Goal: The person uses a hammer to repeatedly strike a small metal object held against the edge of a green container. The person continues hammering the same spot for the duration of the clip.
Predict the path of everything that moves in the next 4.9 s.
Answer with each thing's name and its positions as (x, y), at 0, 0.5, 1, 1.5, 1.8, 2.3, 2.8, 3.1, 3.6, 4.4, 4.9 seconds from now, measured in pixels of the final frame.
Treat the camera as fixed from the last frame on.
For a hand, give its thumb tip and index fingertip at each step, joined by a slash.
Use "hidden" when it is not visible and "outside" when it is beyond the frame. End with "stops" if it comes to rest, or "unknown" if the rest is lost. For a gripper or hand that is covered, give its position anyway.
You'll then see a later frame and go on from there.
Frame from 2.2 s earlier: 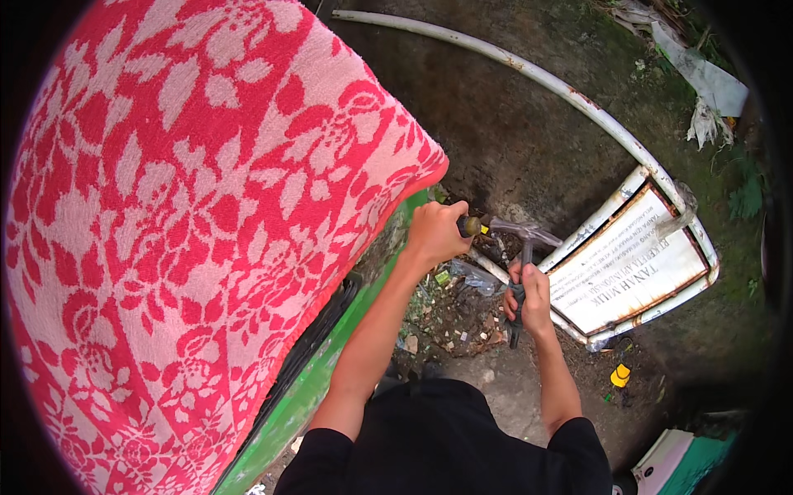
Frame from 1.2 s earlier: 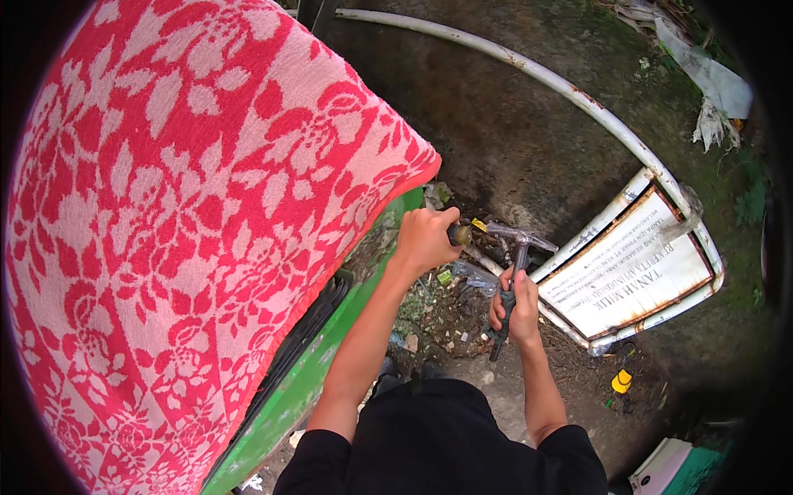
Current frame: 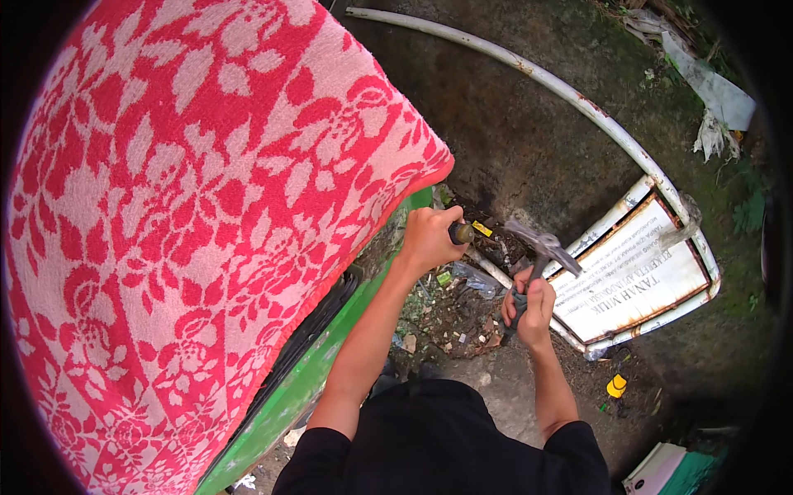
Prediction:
metal hammer with wrapped handle: (539, 265) (514, 262) (527, 265) (483, 299) (493, 310) (490, 319) (469, 332) (453, 341) (403, 347) (422, 351) (434, 348)
screwdriver with black and yellow handle: (454, 231) (454, 235) (449, 239) (443, 252) (451, 270) (431, 293) (414, 294) (390, 291) (386, 284) (430, 288) (402, 299)
left hand: (463, 234)/(454, 226) (463, 238)/(456, 229) (461, 242)/(452, 235) (454, 262)/(448, 250) (456, 274)/(461, 264) (447, 287)/(445, 283) (426, 300)/(429, 286) (400, 300)/(402, 287) (398, 289)/(397, 281) (435, 293)/(441, 285) (415, 306)/(414, 294)
right hand: (535, 281)/(513, 290) (513, 276)/(500, 290) (526, 281)/(506, 296) (477, 311)/(472, 313) (488, 321)/(473, 326) (485, 331)/(470, 335) (465, 346)/(456, 352) (447, 355)/(443, 360) (412, 359)/(425, 354) (421, 362)/(431, 362) (439, 361)/(439, 356)

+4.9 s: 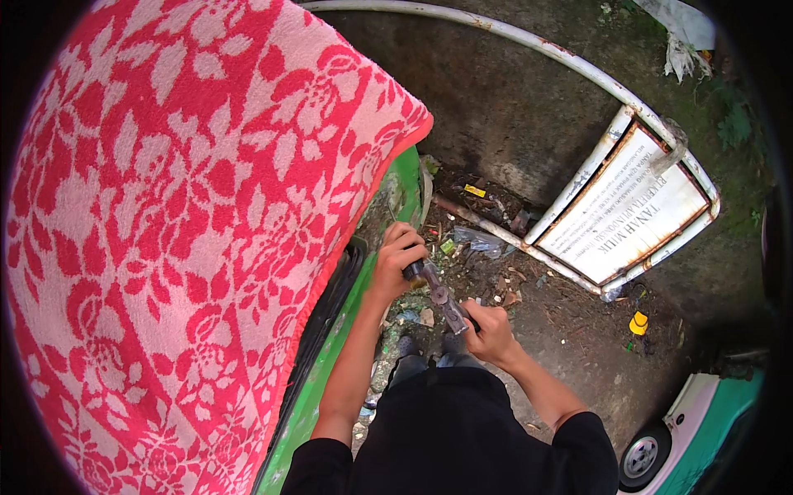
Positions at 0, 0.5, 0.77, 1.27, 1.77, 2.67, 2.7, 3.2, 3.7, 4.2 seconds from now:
metal hammer with wrapped handle: (452, 306) (468, 293) (485, 282) (509, 263) (525, 212) (537, 183) (513, 184) (541, 170) (520, 178) (558, 165)
screwdriver with black and yellow handle: (410, 264) (426, 255) (438, 246) (460, 216) (463, 199) (453, 180) (452, 179) (449, 175) (453, 176) (455, 175)
left hand: (424, 269)/(421, 256) (433, 262)/(437, 245) (445, 248)/(444, 236) (463, 223)/(458, 209) (462, 208)/(458, 196) (461, 187)/(451, 179) (461, 186)/(451, 180) (458, 181)/(447, 176) (463, 188)/(456, 177) (463, 187)/(454, 180)
right hand: (461, 318)/(459, 314) (466, 310)/(469, 311) (481, 296)/(475, 304) (509, 273)/(498, 283) (530, 223)/(520, 236) (526, 193)/(514, 210) (520, 193)/(510, 211) (545, 179)/(527, 196) (529, 182)/(519, 207) (556, 174)/(536, 194)

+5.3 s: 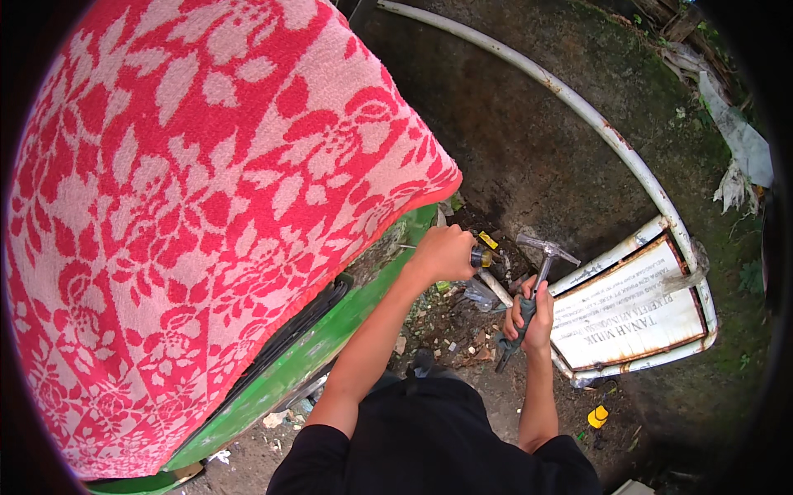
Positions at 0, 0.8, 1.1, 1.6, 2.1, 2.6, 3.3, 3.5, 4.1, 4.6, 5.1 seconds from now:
metal hammer with wrapped handle: (544, 270) (541, 270) (545, 268) (523, 264) (558, 260) (541, 264) (532, 272) (533, 269) (538, 269) (555, 254) (527, 249)
screwdriver with black and yellow handle: (468, 256) (467, 247) (467, 245) (467, 238) (466, 236) (468, 254) (467, 244) (466, 246) (461, 236) (459, 231) (452, 226)
left hand: (466, 266)/(462, 257) (465, 261)/(460, 251) (466, 258)/(461, 251) (467, 253)/(462, 245) (467, 252)/(461, 242) (475, 263)/(471, 237) (475, 254)/(472, 236) (471, 252)/(469, 238) (471, 237)/(464, 229) (466, 234)/(458, 228) (464, 226)/(452, 223)
right hand: (549, 281)/(527, 295) (546, 280)/(522, 293) (550, 278)/(528, 291) (532, 272)/(512, 290) (558, 267)/(534, 282) (530, 279)/(530, 279) (525, 286)/(521, 284) (524, 283)/(521, 279) (528, 284)/(523, 283) (547, 261)/(527, 270) (531, 255)/(518, 268)

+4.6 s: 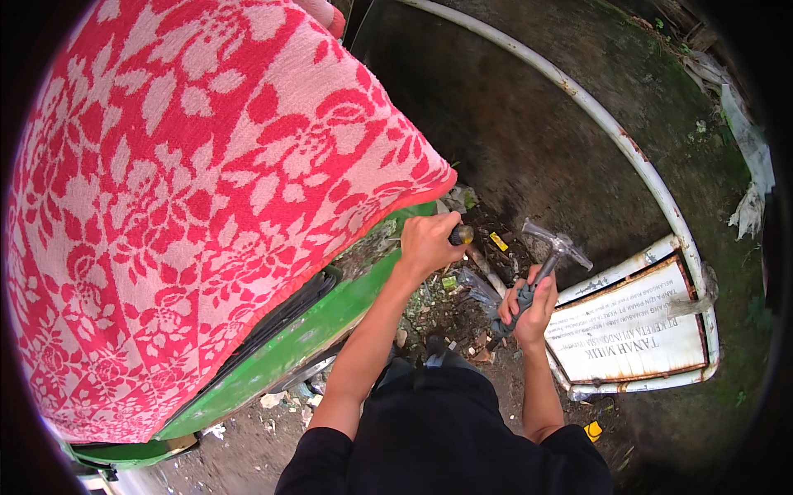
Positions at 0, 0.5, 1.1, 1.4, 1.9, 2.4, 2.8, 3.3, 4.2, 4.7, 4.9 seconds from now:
metal hammer with wrapped handle: (548, 266) (518, 257) (522, 255) (527, 266) (520, 295) (529, 291) (536, 294) (509, 276) (503, 265) (541, 261) (507, 257)
screwdriver with black and yellow handle: (452, 233) (446, 228) (454, 244) (449, 249) (445, 254) (444, 253) (444, 249) (441, 243) (447, 238) (447, 235) (444, 230)
left hand: (460, 237)/(451, 230) (458, 228)/(445, 224) (460, 250)/(453, 238) (457, 259)/(449, 243) (453, 261)/(451, 246) (452, 260)/(448, 246) (452, 255)/(444, 243) (453, 248)/(445, 235) (460, 241)/(452, 232) (460, 238)/(450, 229) (457, 234)/(448, 226)
right hand: (537, 273)/(518, 280) (521, 264)/(508, 277) (527, 264)/(510, 280) (531, 276)/(514, 289) (515, 300)/(498, 305) (526, 301)/(510, 303) (529, 306)/(503, 304) (511, 286)/(497, 295) (503, 277)/(494, 291) (535, 274)/(513, 284) (510, 268)/(499, 282)

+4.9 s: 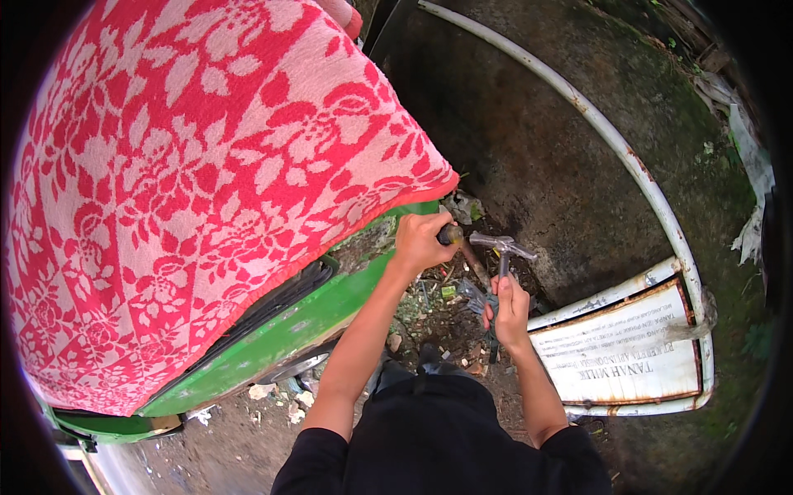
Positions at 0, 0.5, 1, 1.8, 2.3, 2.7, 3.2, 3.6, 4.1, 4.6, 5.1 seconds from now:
metal hammer with wrapped handle: (504, 265) (546, 266) (521, 269) (533, 270) (521, 268) (507, 274) (542, 276) (504, 266) (533, 260) (540, 259) (522, 273)
screwdriver with black and yellow handle: (444, 233) (448, 235) (451, 250) (452, 242) (450, 245) (447, 248) (450, 243) (449, 238) (447, 237) (445, 239) (447, 248)
left hand: (457, 238)/(448, 229) (459, 241)/(451, 230) (459, 258)/(454, 244) (462, 245)/(454, 237) (459, 245)/(451, 238) (455, 249)/(449, 242) (463, 249)/(449, 237) (462, 242)/(447, 233) (460, 242)/(448, 233) (458, 244)/(445, 236) (455, 252)/(449, 240)
right hand: (505, 276)/(494, 289) (537, 280)/(513, 290) (525, 279)/(507, 295) (536, 282)/(515, 298) (523, 281)/(505, 298) (507, 285)/(495, 298) (541, 286)/(515, 295) (505, 276)/(489, 292) (533, 272)/(513, 285) (542, 270)/(518, 282) (524, 283)/(503, 298)

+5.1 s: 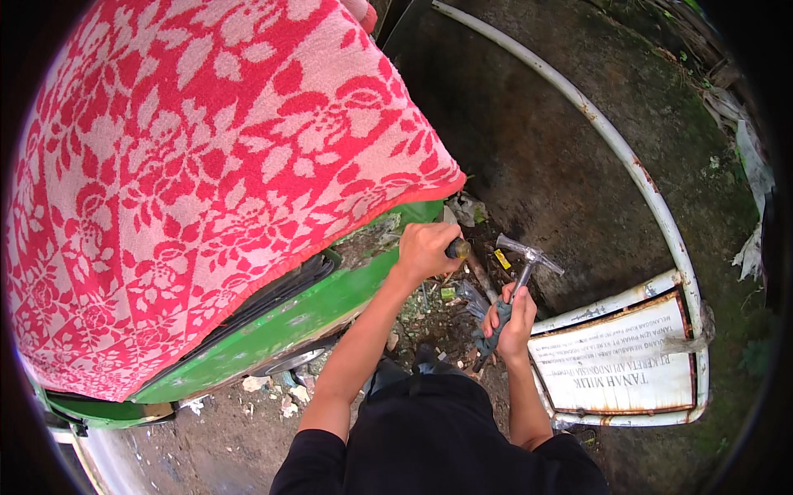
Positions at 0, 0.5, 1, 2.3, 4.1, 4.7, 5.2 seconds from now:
metal hammer with wrapped handle: (524, 276) (538, 274) (503, 268) (525, 299) (354, 395) (333, 386) (352, 368)
screwdriver with black and yellow handle: (450, 247) (452, 246) (445, 238) (435, 283) (361, 303) (358, 294) (363, 304)
left hand: (458, 252)/(452, 240) (456, 251)/(451, 240) (458, 247)/(448, 234) (444, 289)/(452, 273) (384, 300)/(370, 301) (382, 291)/(368, 292) (381, 307)/(375, 303)
right hand: (526, 286)/(504, 300) (533, 287)/(509, 298) (506, 282)/(494, 297) (526, 309)/(506, 321) (351, 382)/(358, 373) (332, 371)/(351, 370) (341, 372)/(358, 369)

